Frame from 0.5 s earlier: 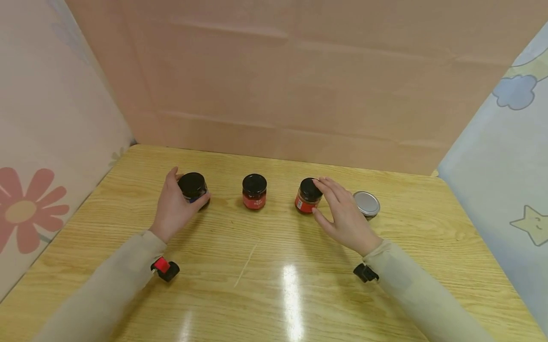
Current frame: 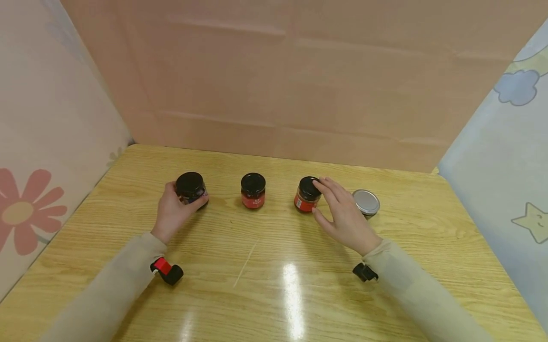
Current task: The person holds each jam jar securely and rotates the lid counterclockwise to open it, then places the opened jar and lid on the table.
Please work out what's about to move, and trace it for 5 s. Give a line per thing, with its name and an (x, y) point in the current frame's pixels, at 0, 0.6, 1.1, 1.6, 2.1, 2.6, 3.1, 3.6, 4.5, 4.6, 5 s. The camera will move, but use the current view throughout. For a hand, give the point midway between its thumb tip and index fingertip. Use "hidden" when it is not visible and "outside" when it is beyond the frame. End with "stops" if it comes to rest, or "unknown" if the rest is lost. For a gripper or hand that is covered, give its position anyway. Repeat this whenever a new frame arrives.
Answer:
glass jam jar with blue label: (193, 193) (192, 193) (192, 191) (195, 188) (204, 188) (215, 191) (228, 192) (245, 198) (268, 202) (270, 204) (275, 205)
black jar lid with white underside: (190, 183) (190, 183) (191, 181) (197, 178) (211, 181) (224, 184) (239, 186) (255, 192) (280, 197) (282, 198) (288, 199)
left hand: (193, 190) (195, 192) (195, 190) (199, 189) (209, 190) (220, 192) (235, 195) (250, 200) (274, 207) (276, 208) (282, 209)

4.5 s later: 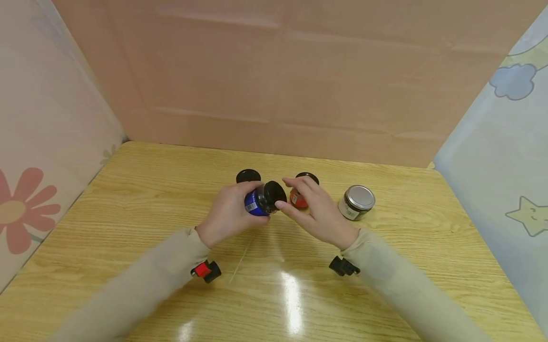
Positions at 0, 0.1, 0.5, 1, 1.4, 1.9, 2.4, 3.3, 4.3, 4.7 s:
glass jam jar with blue label: (263, 199) (266, 201) (270, 202) (273, 207) (272, 208) (273, 210) (273, 212) (273, 213) (273, 209) (274, 208)
black jar lid with white underside: (275, 194) (277, 196) (283, 197) (285, 201) (285, 203) (286, 205) (287, 208) (288, 207) (286, 200) (287, 200)
left hand: (269, 204) (271, 205) (277, 206) (280, 210) (281, 211) (282, 213) (282, 217) (283, 220) (283, 215) (284, 214)
right hand: (284, 192) (283, 193) (284, 198) (285, 203) (285, 206) (286, 208) (286, 211) (283, 210) (287, 197) (287, 200)

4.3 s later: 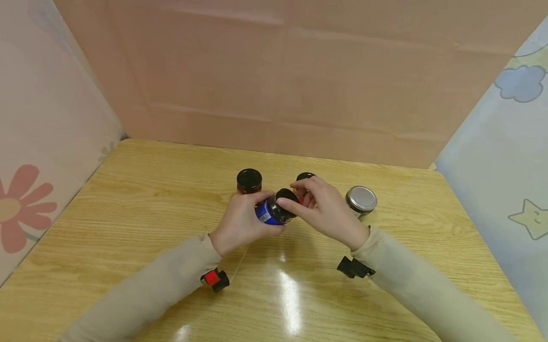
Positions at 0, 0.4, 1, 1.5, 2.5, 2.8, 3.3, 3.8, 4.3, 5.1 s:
black jar lid with white underside: (288, 200) (289, 201) (289, 200) (288, 202) (287, 201) (288, 202) (289, 202) (289, 201) (289, 195) (298, 192)
right hand: (289, 197) (288, 201) (289, 201) (286, 202) (287, 197) (285, 200) (285, 203) (284, 202) (288, 195) (301, 187)

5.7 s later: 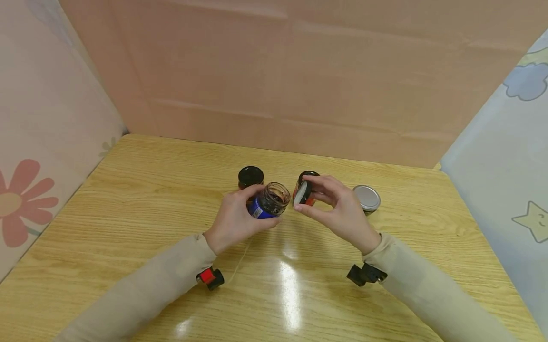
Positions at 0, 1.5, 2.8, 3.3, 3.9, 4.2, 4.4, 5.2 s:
glass jam jar with blue label: (270, 201) (266, 201) (250, 200) (241, 200) (233, 199) (229, 199) (227, 200) (218, 200)
black jar lid with white underside: (302, 195) (302, 196) (288, 197) (280, 198) (272, 202) (268, 204) (264, 207) (251, 214)
left hand: (277, 207) (273, 206) (258, 204) (249, 203) (241, 202) (237, 202) (235, 203) (225, 203)
right hand: (304, 194) (304, 199) (292, 199) (283, 200) (275, 204) (270, 206) (266, 209) (253, 215)

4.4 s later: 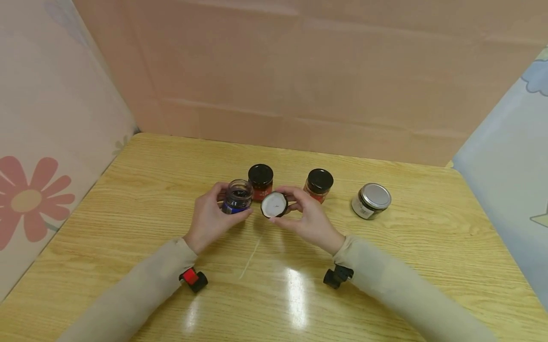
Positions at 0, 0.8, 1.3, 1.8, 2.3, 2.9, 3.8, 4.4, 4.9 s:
glass jam jar with blue label: (237, 198) (229, 198) (221, 195) (217, 194) (211, 192) (208, 189) (202, 185) (200, 182) (199, 182)
black jar lid with white underside: (274, 205) (261, 211) (252, 210) (246, 211) (238, 213) (231, 214) (227, 210) stops
left hand: (245, 201) (235, 201) (227, 199) (222, 196) (216, 193) (214, 190) (207, 185) stops
right hand: (276, 207) (263, 213) (253, 213) (246, 212) (239, 216) (232, 214) (227, 210) stops

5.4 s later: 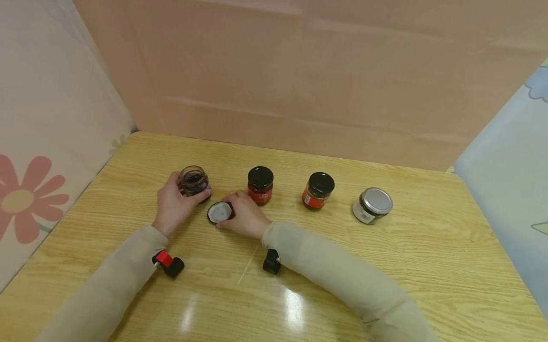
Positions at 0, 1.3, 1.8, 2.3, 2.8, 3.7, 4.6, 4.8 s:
left hand: (200, 183) (201, 182) (199, 178) (198, 176) (199, 174) (209, 170) (225, 174) (229, 173)
right hand: (222, 214) (220, 214) (221, 212) (222, 211) (226, 207) (239, 206) (261, 200) (264, 200)

